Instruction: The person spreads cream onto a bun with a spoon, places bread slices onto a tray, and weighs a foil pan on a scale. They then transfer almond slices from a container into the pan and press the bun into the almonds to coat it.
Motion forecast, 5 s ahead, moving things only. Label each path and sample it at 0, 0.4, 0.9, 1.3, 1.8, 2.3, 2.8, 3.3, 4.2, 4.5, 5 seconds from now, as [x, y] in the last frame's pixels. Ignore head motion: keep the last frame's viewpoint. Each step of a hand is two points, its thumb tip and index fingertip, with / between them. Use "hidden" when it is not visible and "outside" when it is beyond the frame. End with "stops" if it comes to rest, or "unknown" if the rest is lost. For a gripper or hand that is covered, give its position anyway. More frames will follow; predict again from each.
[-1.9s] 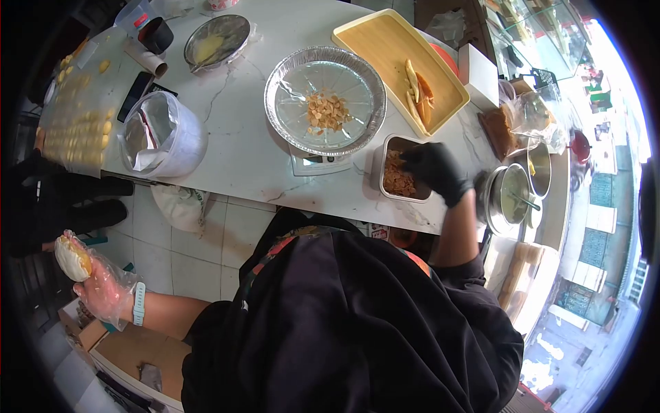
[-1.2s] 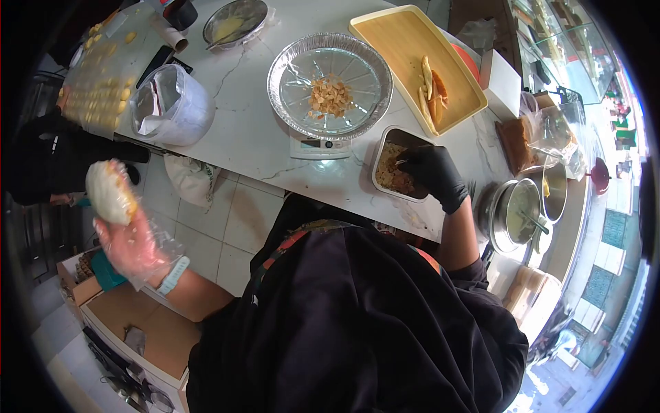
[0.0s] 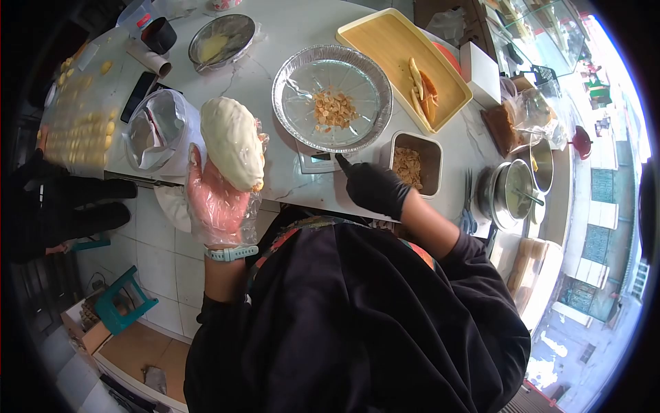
cream-covered bun: [231, 150] [241, 142] [254, 133] [288, 97] [304, 82] [305, 79] [296, 69] [292, 68] [347, 34] [376, 36] [407, 52]
long metal spoon: [528, 197] [528, 197] [528, 197] [528, 197] [528, 197] [528, 197] [528, 197] [528, 197] [541, 215] [528, 221] [538, 227]
right hand: [353, 184]/[346, 157] [352, 180]/[354, 151] [350, 150]/[346, 133] [329, 119]/[322, 108] [351, 100]/[347, 95] [357, 95]/[351, 89] [351, 95]/[344, 86] [386, 141]/[381, 135] [539, 227]/[538, 228] [519, 236]/[521, 234] [520, 246]/[528, 238]

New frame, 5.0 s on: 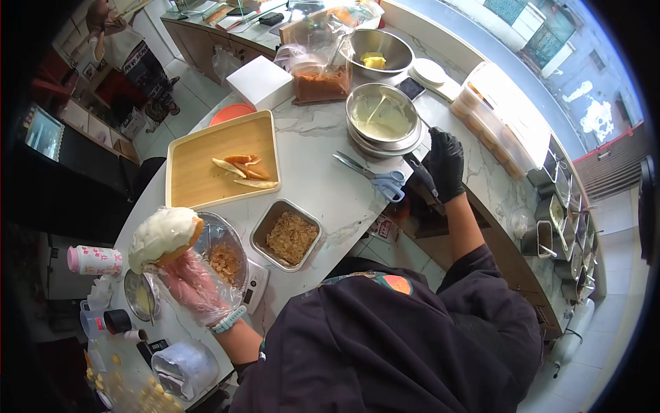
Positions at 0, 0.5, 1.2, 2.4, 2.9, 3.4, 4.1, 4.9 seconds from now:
cream-covered bun: [165, 237] [188, 216] [208, 203] [219, 204] [223, 194] [232, 192] [210, 194] [187, 200]
long metal spoon: [420, 117] [422, 121] [417, 115] [417, 107] [395, 97] [239, 182] [255, 155] [253, 158]
left hand: [154, 270]/[151, 243] [177, 247]/[178, 217] [197, 236]/[195, 207] [205, 227]/[211, 204] [228, 211]/[215, 190] [240, 201]/[223, 180] [220, 204]/[204, 187] [196, 215]/[182, 192]
right hand: [434, 144]/[430, 131] [432, 136]/[432, 131] [427, 130]/[423, 126] [428, 124]/[426, 116] [430, 129]/[420, 125] [297, 180]/[298, 167] [308, 162]/[310, 150] [318, 152]/[320, 140]

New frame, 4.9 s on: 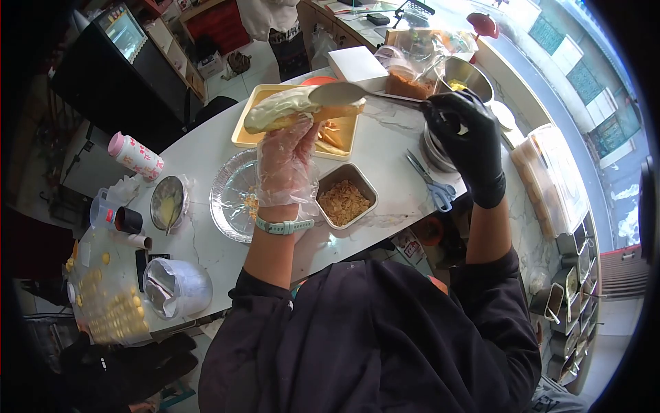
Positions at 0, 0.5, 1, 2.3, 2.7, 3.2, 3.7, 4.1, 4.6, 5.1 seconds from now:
cream-covered bun: [299, 107] [296, 112] [292, 117] [271, 140] [270, 166] [281, 207] [280, 234] [286, 234] [277, 216] [279, 184]
long metal spoon: [377, 96] [371, 98] [390, 103] [361, 116] [359, 134] [360, 177] [344, 187] [312, 153] [346, 179] [297, 152]
left hand: [305, 120]/[295, 102] [300, 125]/[292, 105] [293, 131]/[286, 111] [261, 167]/[255, 143] [258, 194]/[249, 159] [251, 206]/[275, 163] [257, 206]/[258, 184] [270, 194]/[255, 181] [239, 200]/[264, 170] [291, 202]/[269, 168]
right hand: [427, 112]/[431, 104] [421, 115]/[422, 106] [431, 115]/[429, 110] [406, 119]/[396, 122] [401, 127]/[388, 135] [397, 151]/[384, 157] [378, 151]/[369, 155] [361, 135]/[348, 141] [387, 156]/[376, 165] [345, 128]/[348, 129]

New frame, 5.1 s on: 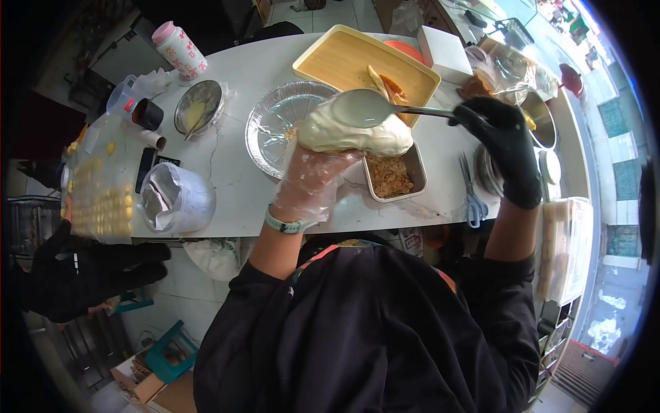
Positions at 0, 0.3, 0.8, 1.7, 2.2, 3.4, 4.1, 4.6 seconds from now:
cream-covered bun: [354, 132] [339, 129] [337, 122] [284, 126] [236, 140] [275, 116] [282, 115] [272, 112]
long metal spoon: [402, 109] [344, 91] [347, 86] [529, 176] [521, 180] stops
handful of almond slices: [290, 137] [290, 137] [290, 137] [290, 137] [304, 146] [281, 110] [285, 110] [275, 114]
left hand: [360, 157]/[350, 110] [352, 156]/[338, 118] [348, 144]/[318, 104] [255, 150]/[272, 128] [215, 160]/[228, 142] [251, 121]/[264, 112] [257, 119]/[270, 109] [249, 116]/[262, 108]
right hand: [460, 113]/[456, 113] [401, 76]/[402, 77] [412, 72]/[412, 74] [535, 181]/[539, 184] [317, 155]/[301, 129] [263, 91]/[258, 94] [260, 77]/[252, 76] [281, 86]/[270, 92]

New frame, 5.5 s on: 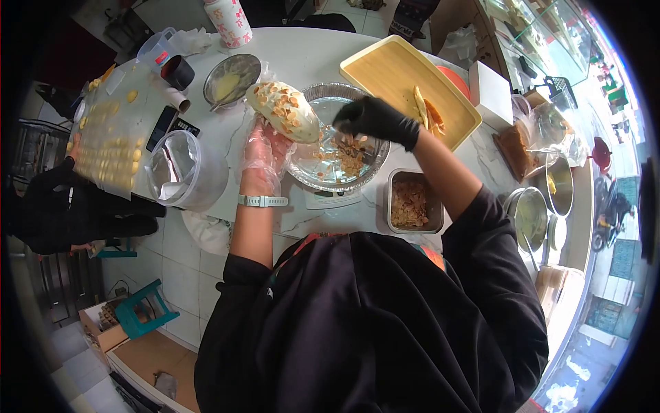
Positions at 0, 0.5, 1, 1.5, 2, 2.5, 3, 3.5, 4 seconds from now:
cream-covered bun: [284, 112] [304, 106] [302, 107] [281, 110] [313, 113] [320, 117] [308, 112] [281, 108] [302, 115]
handful of almond slices: [282, 104] [304, 103] [304, 103] [284, 106] [317, 109] [325, 113] [312, 110] [285, 104] [306, 112]
left hand: [260, 113]/[274, 103] [280, 111]/[297, 99] [278, 109]/[294, 97] [260, 111]/[274, 102] [286, 110]/[303, 98] [293, 116]/[308, 105] [283, 110]/[298, 97] [257, 111]/[270, 101] [281, 115]/[292, 108]
right hand: [343, 130]/[336, 126] [327, 90]/[317, 89] [335, 77]/[329, 77] [352, 169]/[343, 163] [330, 75]/[321, 70] [336, 60]/[311, 61] [356, 88]/[342, 80] [351, 176]/[337, 143] [349, 171]/[346, 169]

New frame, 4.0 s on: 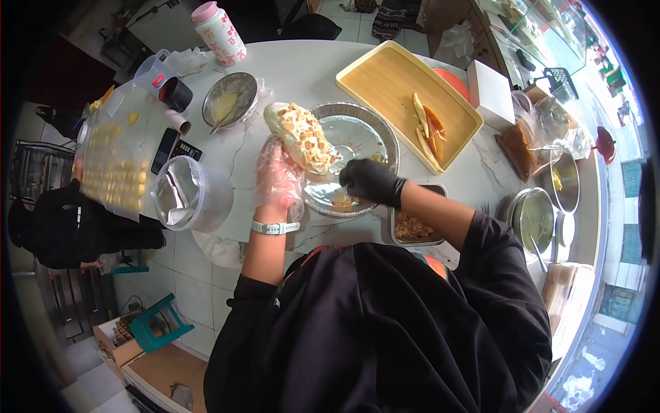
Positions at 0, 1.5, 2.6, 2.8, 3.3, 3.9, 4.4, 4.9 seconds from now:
cream-covered bun: [299, 136] [290, 137] [283, 125] [284, 125] [301, 125] [299, 124] [279, 129] [279, 127]
handful of almond slices: [302, 133] [293, 134] [285, 121] [286, 121] [301, 121] [301, 120] [281, 125] [281, 123]
left hand: [278, 138]/[289, 129] [272, 138]/[282, 129] [264, 124]/[273, 115] [265, 124]/[275, 115] [283, 126]/[293, 119] [275, 125]/[291, 116] [256, 133]/[273, 121] [258, 129]/[276, 117]
right hand: [350, 187]/[348, 185] [372, 194]/[352, 149] [355, 200]/[342, 201] [349, 193]/[344, 191] [325, 132]/[317, 129] [349, 124]/[332, 115] [348, 192]/[336, 151] [339, 209]/[320, 203]

